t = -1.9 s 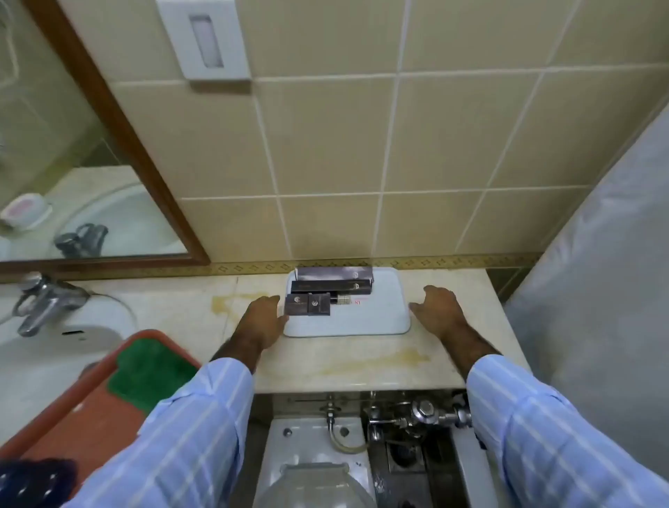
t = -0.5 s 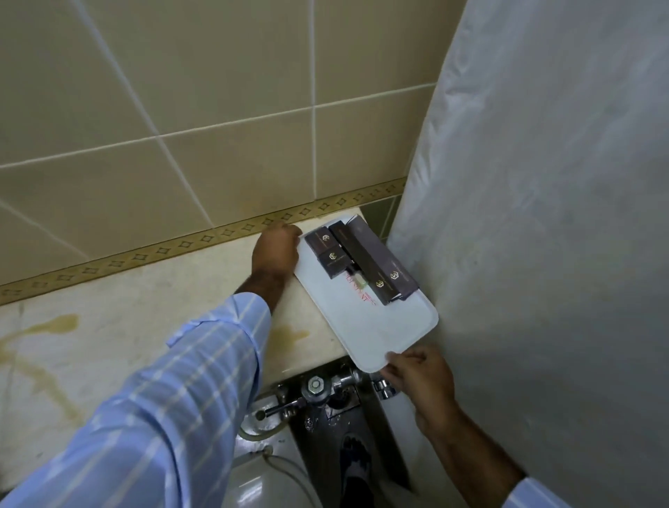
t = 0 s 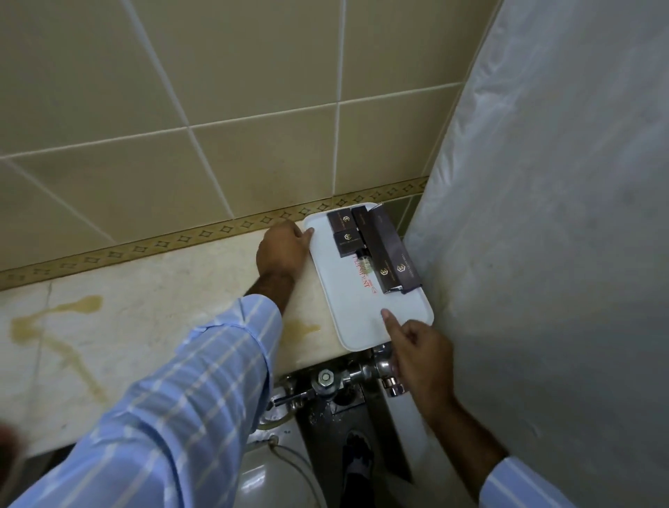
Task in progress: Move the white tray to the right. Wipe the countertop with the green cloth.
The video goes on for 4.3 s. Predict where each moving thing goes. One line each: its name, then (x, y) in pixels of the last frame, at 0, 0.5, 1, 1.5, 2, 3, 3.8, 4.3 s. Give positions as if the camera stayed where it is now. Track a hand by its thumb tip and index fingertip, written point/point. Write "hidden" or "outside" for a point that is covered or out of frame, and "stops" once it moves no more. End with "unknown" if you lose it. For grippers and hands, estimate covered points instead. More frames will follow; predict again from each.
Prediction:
green cloth: outside outside outside outside outside (27, 326) (103, 353) (170, 338)
left hand: (311, 228)/(301, 239) (146, 263)/(92, 221) outside outside (78, 367)/(13, 346) (80, 316)/(52, 301) (145, 374)/(135, 343) (205, 335)/(199, 310)
right hand: (380, 315)/(397, 352) (184, 260)/(208, 197) outside outside (113, 347)/(127, 338) (187, 289)/(180, 263) (186, 285)/(177, 263) (212, 262)/(197, 245)

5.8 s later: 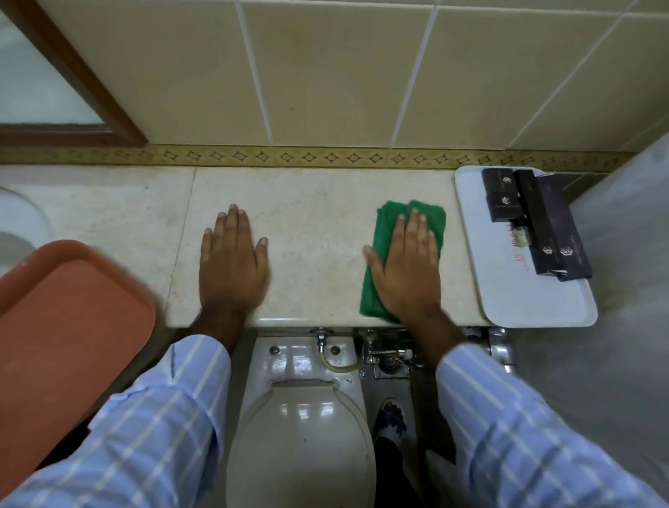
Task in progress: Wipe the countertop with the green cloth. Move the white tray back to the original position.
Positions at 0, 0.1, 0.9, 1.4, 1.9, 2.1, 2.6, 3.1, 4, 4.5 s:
white tray with toiletry boxes: (522, 245) (522, 245) (522, 245) (522, 245) (522, 245) (522, 245) (508, 252) (495, 255) (354, 216) (353, 209)
green cloth: (403, 259) (370, 226) (307, 277) (162, 216) (152, 220) (152, 220) (152, 220) (152, 220) (152, 220) (161, 219)
left hand: (261, 239)/(239, 210) (259, 237)/(239, 208) (280, 252)/(264, 255) (97, 201)/(85, 199) (300, 195)/(271, 156) (416, 191)/(388, 139) (468, 202)/(458, 163) (417, 209)/(411, 206) (268, 248)/(267, 249) (163, 191)/(149, 191)
right hand: (369, 247)/(406, 218) (335, 217)/(366, 186) (349, 300)/(353, 297) (200, 206)/(198, 207) (341, 201)/(368, 165) (449, 218)/(489, 185) (545, 320)/(582, 332) (582, 319)/(566, 330) (435, 213)/(442, 215) (309, 190)/(327, 185)

